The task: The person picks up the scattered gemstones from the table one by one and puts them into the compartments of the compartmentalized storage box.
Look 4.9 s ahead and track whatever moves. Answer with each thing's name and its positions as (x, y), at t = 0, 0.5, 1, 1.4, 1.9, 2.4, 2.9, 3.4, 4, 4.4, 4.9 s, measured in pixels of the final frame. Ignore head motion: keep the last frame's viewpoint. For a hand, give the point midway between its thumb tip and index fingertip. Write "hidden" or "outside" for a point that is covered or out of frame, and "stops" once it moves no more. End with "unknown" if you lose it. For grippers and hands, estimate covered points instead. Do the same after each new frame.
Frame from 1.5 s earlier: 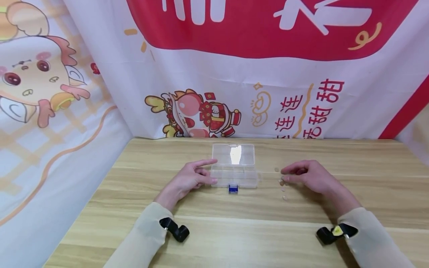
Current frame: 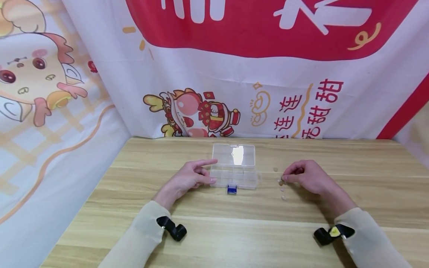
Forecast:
small grayish gemstone: (282, 178) (282, 176) (280, 167) (279, 162) (272, 164) (265, 164) (257, 163) (252, 164) (250, 166) stops
right hand: (279, 177) (278, 173) (276, 167) (275, 162) (268, 165) (261, 165) (255, 164) (249, 165) stops

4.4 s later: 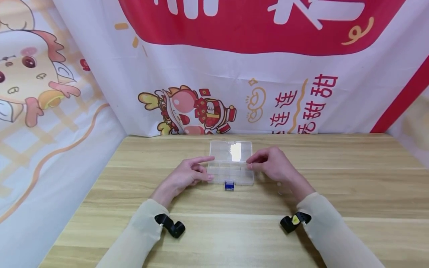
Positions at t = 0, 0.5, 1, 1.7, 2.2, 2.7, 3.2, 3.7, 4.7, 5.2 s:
right hand: (245, 164) (246, 165) (246, 166) (245, 166) (245, 166) (246, 166) (246, 165) (253, 159) (262, 162) (263, 164)

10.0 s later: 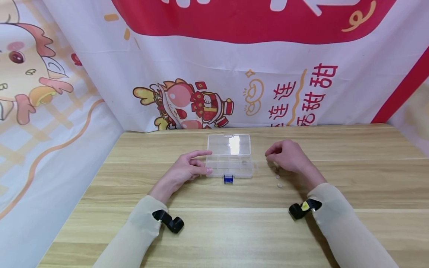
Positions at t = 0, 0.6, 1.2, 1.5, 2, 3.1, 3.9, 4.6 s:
small pale translucent gemstone: (266, 157) (266, 157) (265, 157) (265, 157) (264, 157) (261, 156) (254, 151) (243, 155)
right hand: (263, 156) (263, 155) (262, 155) (261, 156) (261, 155) (258, 154) (252, 152) (241, 155)

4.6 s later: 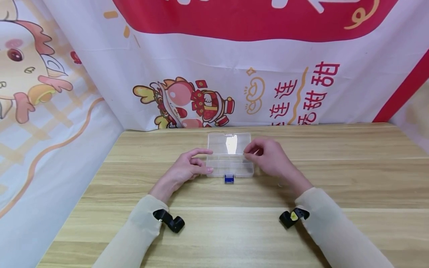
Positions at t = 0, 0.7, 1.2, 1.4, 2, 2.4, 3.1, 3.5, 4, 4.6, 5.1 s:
small brown gemstone: (277, 170) (277, 170) (277, 170) (277, 170) (277, 170) (277, 170) (277, 170) (273, 168) (269, 164) (263, 156) (258, 149)
right hand: (242, 154) (236, 159) (236, 160) (237, 157) (255, 153) (264, 158) (271, 168) (269, 169) (266, 165) (261, 156) (255, 149)

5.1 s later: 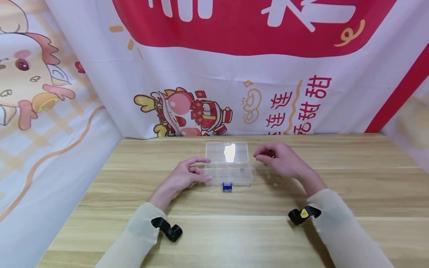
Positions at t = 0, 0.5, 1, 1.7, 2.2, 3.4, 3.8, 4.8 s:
small brown gemstone: (255, 156) (249, 153) (241, 158) (235, 160) (232, 160) (229, 167) stops
right hand: (253, 157) (247, 153) (239, 158) (233, 160) (229, 161) (226, 168) stops

